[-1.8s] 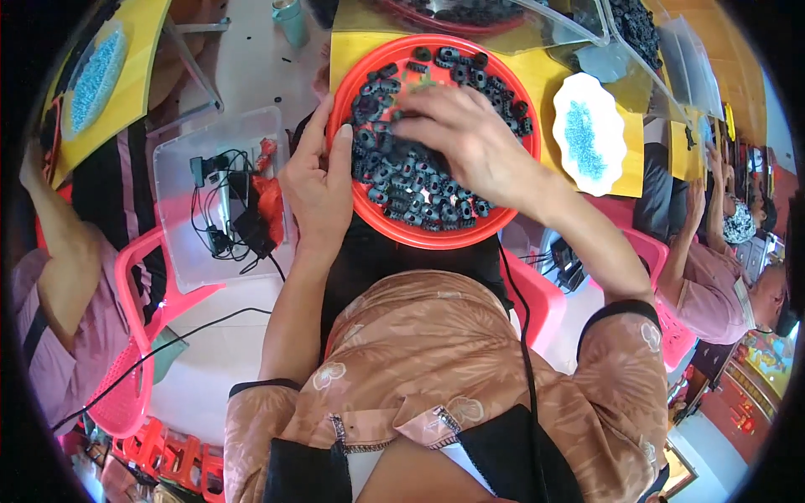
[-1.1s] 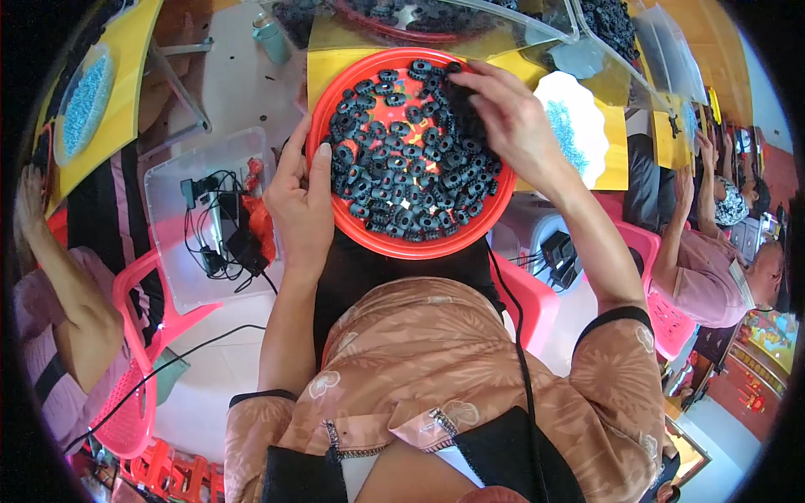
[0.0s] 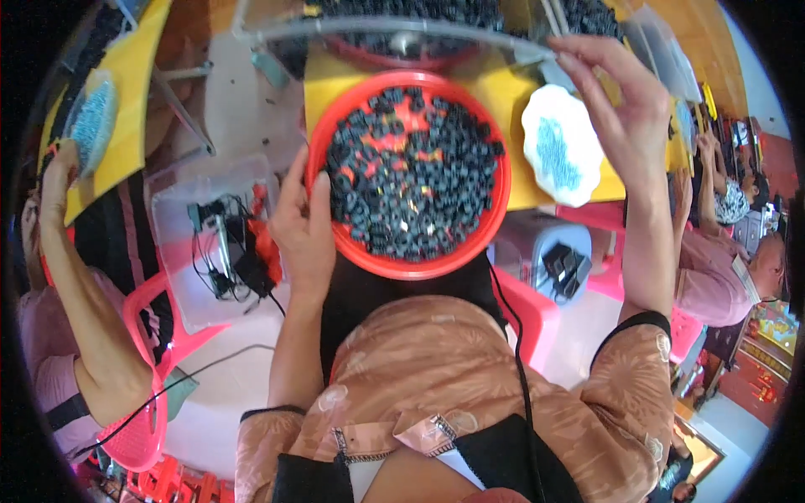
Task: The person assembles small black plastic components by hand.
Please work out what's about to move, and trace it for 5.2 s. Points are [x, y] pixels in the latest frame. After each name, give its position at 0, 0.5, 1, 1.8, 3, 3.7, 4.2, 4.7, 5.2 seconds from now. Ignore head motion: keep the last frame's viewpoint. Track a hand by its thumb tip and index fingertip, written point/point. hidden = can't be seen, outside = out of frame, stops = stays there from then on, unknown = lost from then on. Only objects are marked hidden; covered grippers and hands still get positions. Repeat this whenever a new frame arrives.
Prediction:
large clear plastic bin of black parts: [402, 28] outside outside [395, 11] [400, 4] [417, 27] [408, 39] [396, 13] [403, 2]
handful of black plastic parts: hidden hidden hidden outside outside [389, 137] hidden hidden hidden
handful of black plastic parts: hidden hidden hidden hidden hidden hidden hidden [371, 29] outside
left hand: [319, 176]/[300, 147] [302, 134]/[261, 98] [309, 52]/[312, 28] [312, 59]/[311, 34] [314, 48]/[316, 29] [319, 34]/[318, 23] [318, 33]/[317, 23] [316, 39]/[313, 26] [315, 46]/[313, 30]
right hand: [567, 62]/[558, 45] outside outside outside outside [382, 162]/[371, 142] [331, 30]/[328, 21] [303, 50]/[331, 58] outside/[328, 5]

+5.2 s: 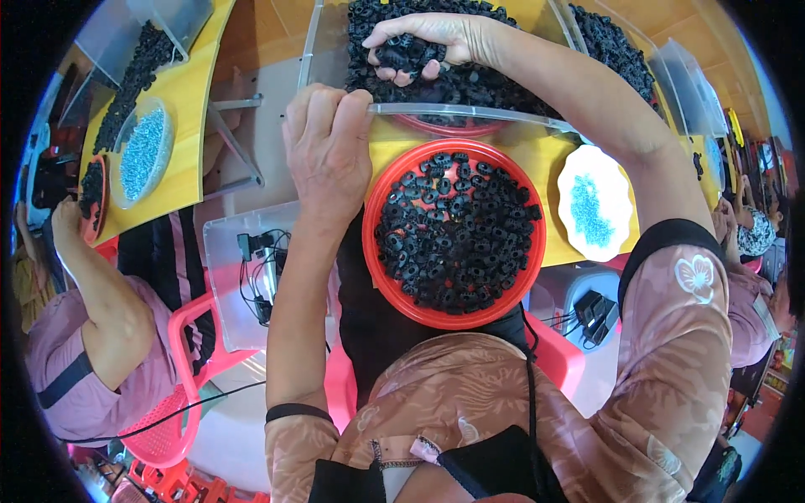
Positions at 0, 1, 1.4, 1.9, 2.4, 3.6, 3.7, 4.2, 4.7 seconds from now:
large clear plastic bin of black parts: [447, 65] [414, 122] [461, 115] [442, 55] [448, 59] [494, 137] stops
handful of black plastic parts: [407, 55] [460, 212] hidden hidden hidden hidden hidden hidden hidden
handful of black plastic parts: hidden hidden hidden [414, 91] [413, 57] hidden hidden hidden hidden
left hand: [368, 114]/[366, 99] [372, 108]/[365, 95] [389, 101]/[382, 87] [383, 117]/[371, 104] [381, 119]/[374, 107] [272, 219]/[281, 185] [295, 240]/[307, 211] [384, 261]/[398, 245] [395, 262]/[402, 245]
right hand: [364, 46]/[377, 65] [432, 191]/[427, 178] [374, 69]/[370, 63] [352, 106]/[366, 120] [364, 49]/[378, 77] [605, 199]/[596, 210] [628, 220]/[619, 224] [611, 201]/[611, 190] [609, 188]/[612, 184]

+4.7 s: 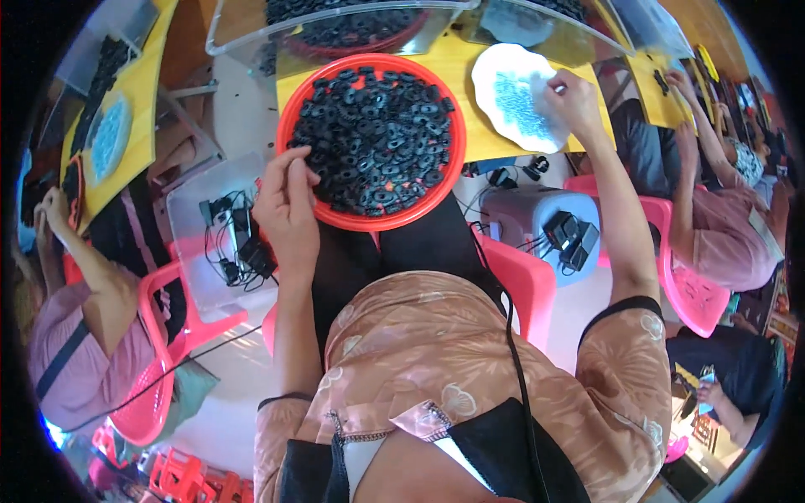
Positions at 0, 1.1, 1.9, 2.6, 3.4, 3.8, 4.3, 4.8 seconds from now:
black cord lock housing: hidden [368, 128] [362, 162] [384, 230] [356, 215] [343, 198] [341, 200] [337, 194]
small metal spring: [548, 88] [404, 133] [373, 162] [386, 229] hidden hidden hidden hidden
left hand: [298, 164]/[306, 150] [354, 129]/[363, 117] [348, 161]/[352, 153] [378, 227]/[383, 219] [343, 215]/[351, 205] [328, 199]/[335, 188] [324, 202]/[331, 191] [320, 197]/[328, 188]
right hand: [547, 90]/[550, 86] [421, 134]/[412, 112] [393, 166]/[384, 136] [389, 240]/[381, 214] [372, 148]/[378, 142] [388, 144]/[391, 135] [378, 140]/[371, 135] [391, 121]/[385, 115]

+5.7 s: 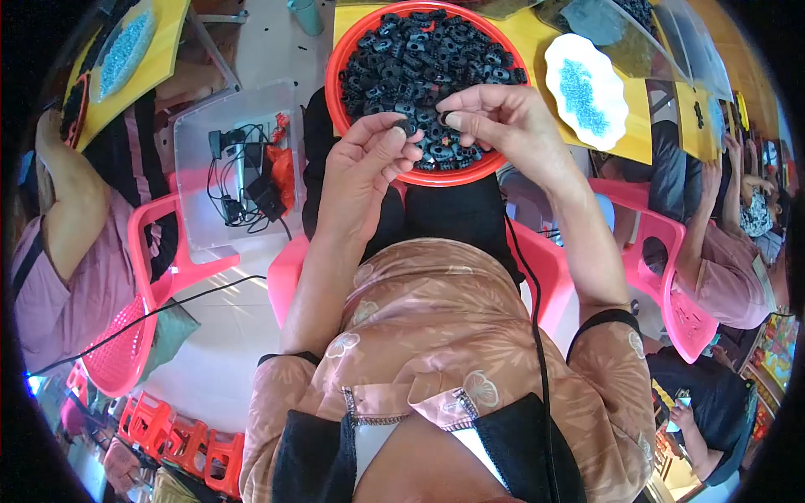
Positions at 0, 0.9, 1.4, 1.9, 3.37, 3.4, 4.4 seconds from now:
black cord lock housing: [406, 127] [421, 145] [427, 158] [426, 163] hidden hidden hidden
black cord lock plunger: [443, 118] [436, 144] [440, 161] [435, 165] hidden hidden hidden
left hand: [394, 132]/[398, 118] [422, 152]/[414, 138] [429, 166]/[424, 152] [425, 172]/[419, 166] [412, 145]/[410, 134] [412, 144]/[410, 133] [433, 126]/[443, 108]
right hand: [450, 126]/[438, 114] [450, 148]/[437, 137] [457, 168]/[445, 163] [446, 168]/[438, 168] [438, 65]/[440, 49] [434, 67]/[437, 51] [605, 88]/[605, 79]

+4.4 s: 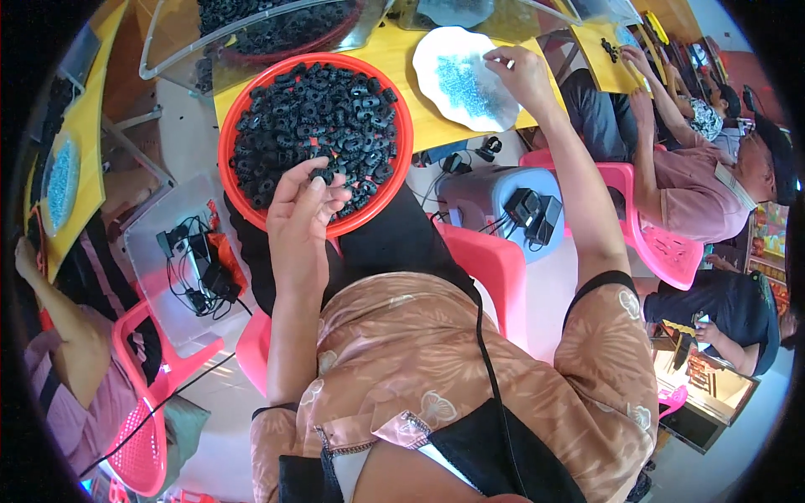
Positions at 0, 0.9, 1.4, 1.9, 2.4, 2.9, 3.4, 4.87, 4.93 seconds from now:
black cord lock housing: [322, 176] hidden hidden hidden hidden [456, 81] [371, 128] [303, 231] [303, 231]
small metal spring: hidden [474, 64] [477, 72] [483, 66] [490, 71] [467, 68] [392, 122] hidden hidden
left hand: [315, 182]/[321, 160] [469, 75]/[462, 68] [473, 69]/[467, 65] [469, 61]/[463, 65] [467, 55]/[465, 59] [460, 68]/[464, 71] [356, 129]/[362, 117] [295, 234]/[297, 221] [295, 235]/[297, 221]
right hand: [491, 64]/[488, 56] [490, 72]/[491, 61] [482, 72]/[472, 85] [494, 77]/[491, 66] [497, 79]/[495, 71] [480, 74]/[477, 66] [411, 124]/[406, 116] [322, 137]/[314, 132] [323, 137]/[316, 130]

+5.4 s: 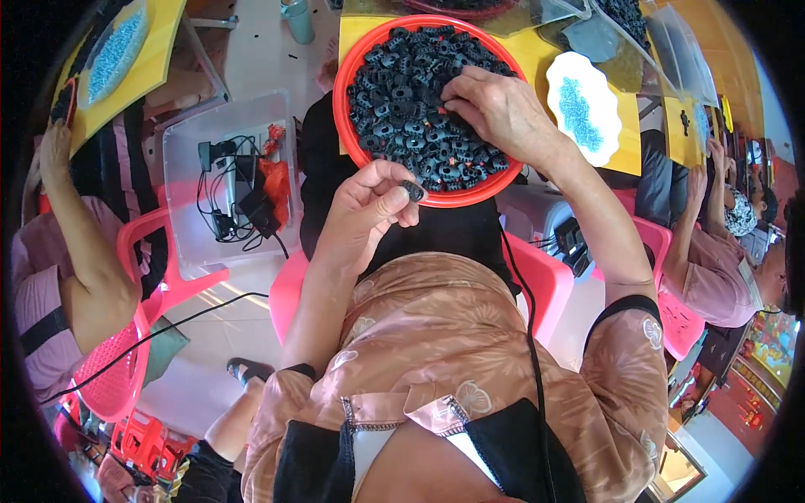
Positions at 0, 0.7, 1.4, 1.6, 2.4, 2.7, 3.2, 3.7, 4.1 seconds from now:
black cord lock housing: [413, 191] [411, 190] [413, 188] [413, 190] [412, 179] [413, 182] [413, 192] [420, 205] [424, 205]
black cord lock plunger: hidden hidden hidden [434, 119] [426, 179] [426, 183] [425, 192] [431, 207] [433, 205]
left hand: [402, 193]/[407, 178] [402, 192]/[406, 179] [400, 190]/[407, 176] [402, 191]/[406, 176] [410, 185]/[410, 169] [413, 187]/[413, 174] [415, 197]/[411, 185] [418, 208]/[414, 196] [423, 210]/[421, 198]
right hand: [457, 105]/[454, 94] [451, 112]/[455, 106] [438, 120]/[445, 111] [445, 119]/[446, 112] [443, 188]/[435, 181] [440, 185]/[434, 188] [438, 198]/[434, 200] [441, 205]/[438, 203] [438, 212]/[440, 212]

